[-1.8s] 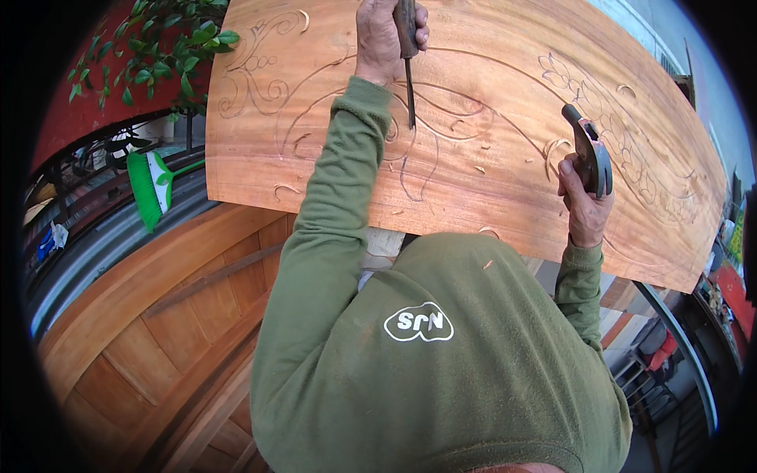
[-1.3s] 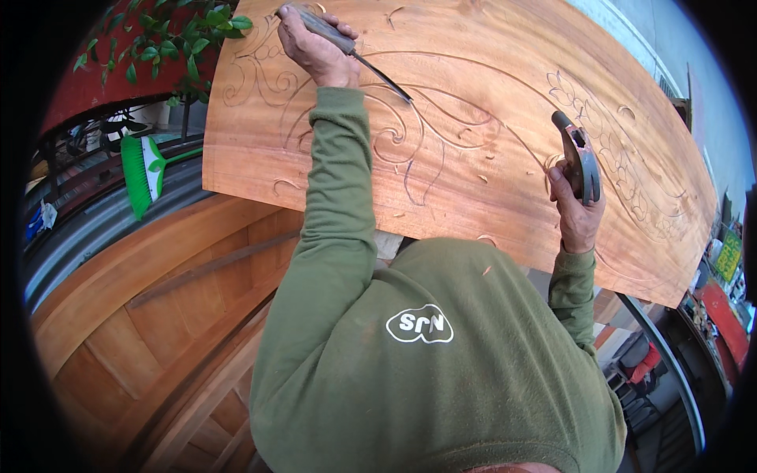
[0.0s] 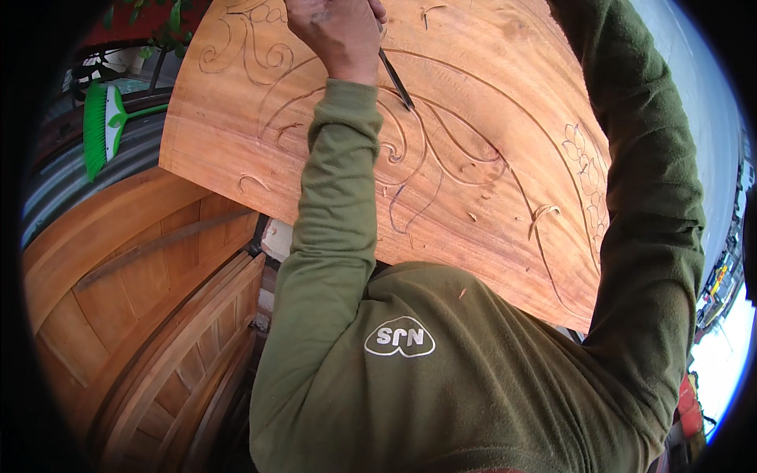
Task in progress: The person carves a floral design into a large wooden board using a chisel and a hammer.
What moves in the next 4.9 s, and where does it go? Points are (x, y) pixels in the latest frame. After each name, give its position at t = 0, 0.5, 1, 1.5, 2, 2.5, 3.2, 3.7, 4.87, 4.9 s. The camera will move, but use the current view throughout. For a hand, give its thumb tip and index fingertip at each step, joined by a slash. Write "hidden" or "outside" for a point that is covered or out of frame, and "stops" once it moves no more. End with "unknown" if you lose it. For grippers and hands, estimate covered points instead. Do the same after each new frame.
wood-handled chisel: (383, 57) (385, 58) (386, 58) (397, 58) (401, 54) (386, 99) (307, 136) (332, 134) (371, 192) (369, 191)
claw hammer: hidden hidden hidden hidden hidden hidden (549, 246) (541, 255) (557, 283) (557, 283)
left hand: outside outside outside outside outside (377, 3)/(392, 19) (333, 149)/(292, 108) (352, 148)/(321, 108) (379, 215)/(365, 163) (379, 213)/(365, 161)

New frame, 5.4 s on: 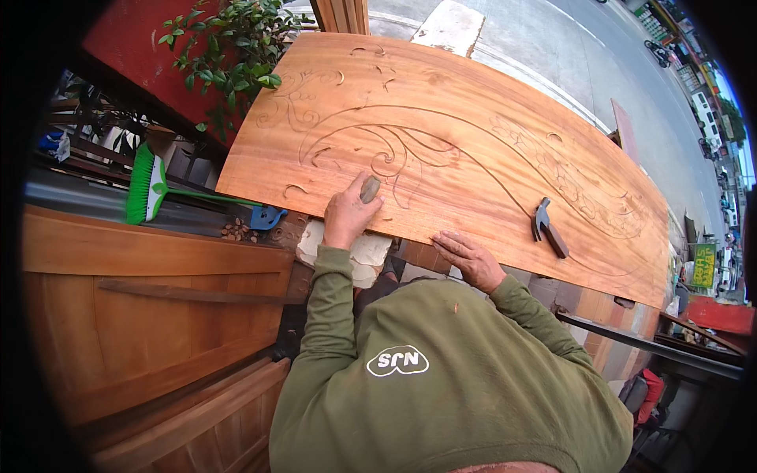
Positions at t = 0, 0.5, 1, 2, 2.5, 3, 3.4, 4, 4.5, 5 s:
wood-handled chisel: (369, 189) (384, 215) (453, 278) (385, 134) (419, 111) (419, 111) (415, 113) (418, 114) stops
claw hammer: (549, 229) (549, 229) (548, 227) (549, 222) (525, 183) (522, 118) (461, 76) hidden hidden hidden
left hand: (382, 199)/(362, 173) (397, 223)/(375, 192) (464, 292)/(460, 253) (392, 88)/(403, 96) (432, 62)/(439, 76) (427, 66)/(432, 79) (428, 68)/(428, 81) (432, 68)/(436, 85) (432, 70)/(436, 87) (436, 74)/(439, 90)
right hand: (456, 262)/(437, 244) (495, 323)/(498, 306) (546, 240)/(559, 225) (544, 227)/(548, 213) (512, 186)/(514, 174) (512, 124)/(512, 120) (450, 77)/(436, 51) (448, 76)/(434, 46) (457, 54)/(446, 32) (463, 55)/(460, 42)

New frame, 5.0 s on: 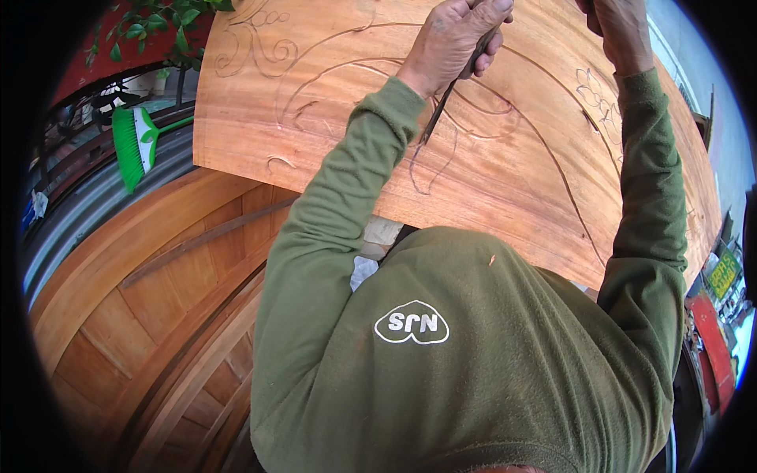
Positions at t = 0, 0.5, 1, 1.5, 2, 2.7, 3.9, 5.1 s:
wood-handled chisel: (465, 69) (461, 77) (466, 81) (466, 81) (460, 83) (451, 81) (423, 91) (421, 87)
claw hammer: hidden (539, 14) (577, 20) hidden hidden hidden hidden hidden
left hand: outside/(503, 20) (503, 6)/(504, 31) (515, 18)/(510, 41) (515, 18)/(509, 37) (505, 18)/(502, 36) (489, 15)/(487, 29) (454, 25)/(442, 38) (457, 29)/(445, 37)
right hand: outside (520, 33)/outside (550, 33)/outside (588, 18)/outside unknown

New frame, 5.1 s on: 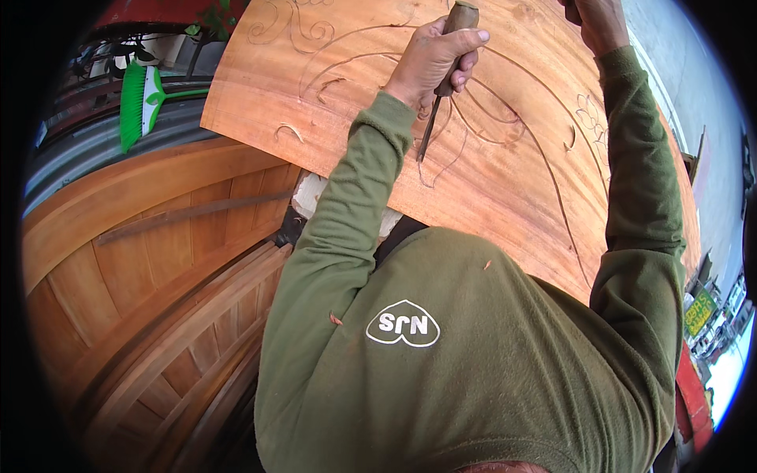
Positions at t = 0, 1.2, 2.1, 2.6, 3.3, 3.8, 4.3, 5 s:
wood-handled chisel: (446, 83) (416, 92) (408, 95) (388, 106) (378, 114) (371, 120) (365, 130) (356, 147)
claw hammer: hidden hidden hidden (390, 13) (364, 29) (344, 28) (317, 48) (300, 81)
left hand: (487, 38)/(474, 44) (434, 27)/(425, 41) (423, 36)/(414, 41) (390, 45)/(384, 50) (376, 53)/(374, 62) (357, 58)/(361, 74) (344, 71)/(347, 89) (326, 94)/(335, 105)
right hand: outside outside outside (408, 34)/(345, 11) (385, 36)/(323, 22) (381, 40)/(309, 35) (338, 49)/(277, 52) (284, 54)/(228, 37)

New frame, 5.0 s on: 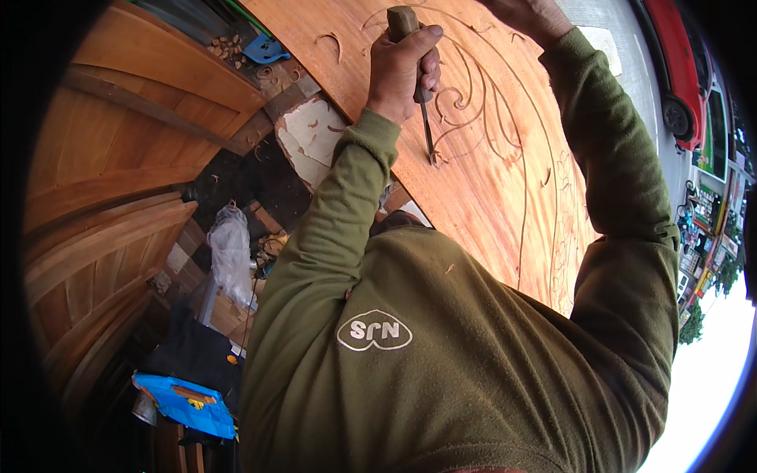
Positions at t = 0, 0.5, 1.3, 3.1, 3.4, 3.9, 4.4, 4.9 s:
wood-handled chisel: (420, 90) (408, 100) (398, 126) (435, 256) (411, 197) (461, 64) (481, 46) (489, 38)
claw hammer: (429, 5) (405, 12) (362, 54) (444, 77) (554, 195) (523, 273) (506, 279) (477, 254)
left hand: (440, 31)/(430, 45) (416, 38)/(409, 52) (383, 63)/(379, 78) (418, 225)/(403, 219) (453, 192)/(433, 181) (510, 95)/(512, 78) (491, 84)/(502, 56) (483, 258)/(486, 227)
right hand: outside (436, 18)/outside (401, 41)/(323, 32) (432, 125)/(411, 76) (539, 199)/(546, 179) (522, 279)/(525, 255) (507, 287)/(506, 259) (475, 281)/(469, 236)

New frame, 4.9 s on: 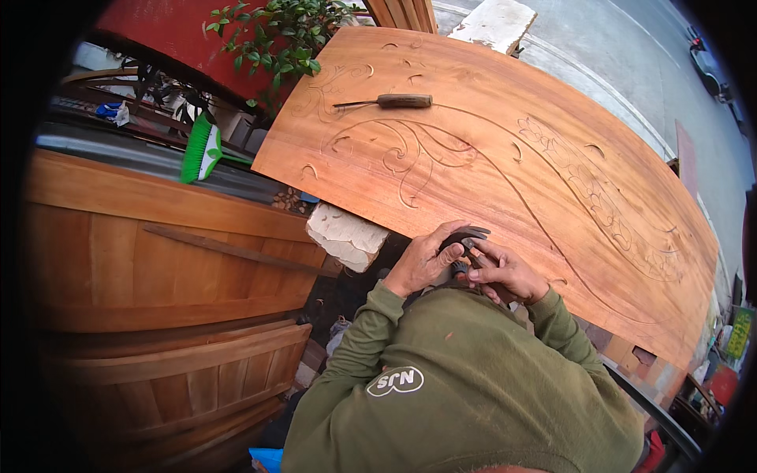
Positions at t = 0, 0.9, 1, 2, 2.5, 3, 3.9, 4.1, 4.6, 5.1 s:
claw hammer: (468, 248) (350, 245) (350, 243) (362, 164) (374, 167) (364, 164) (339, 164) (318, 173) (341, 185) (383, 173)
left hand: (462, 246)/(465, 223) (331, 259)/(337, 255) (328, 252)/(334, 248) (339, 155)/(346, 138) (344, 154)/(352, 138) (343, 151)/(353, 136) (339, 153)/(355, 142) (325, 158)/(353, 163) (341, 174)/(351, 174) (347, 177)/(351, 167)
right hand: (476, 271)/(465, 240) (349, 232)/(349, 224) (346, 229)/(346, 221) (348, 155)/(360, 160) (357, 158)/(373, 164) (353, 154)/(366, 161) (330, 156)/(340, 147) (310, 162)/(322, 149) (370, 179)/(357, 187) (400, 155)/(392, 171)

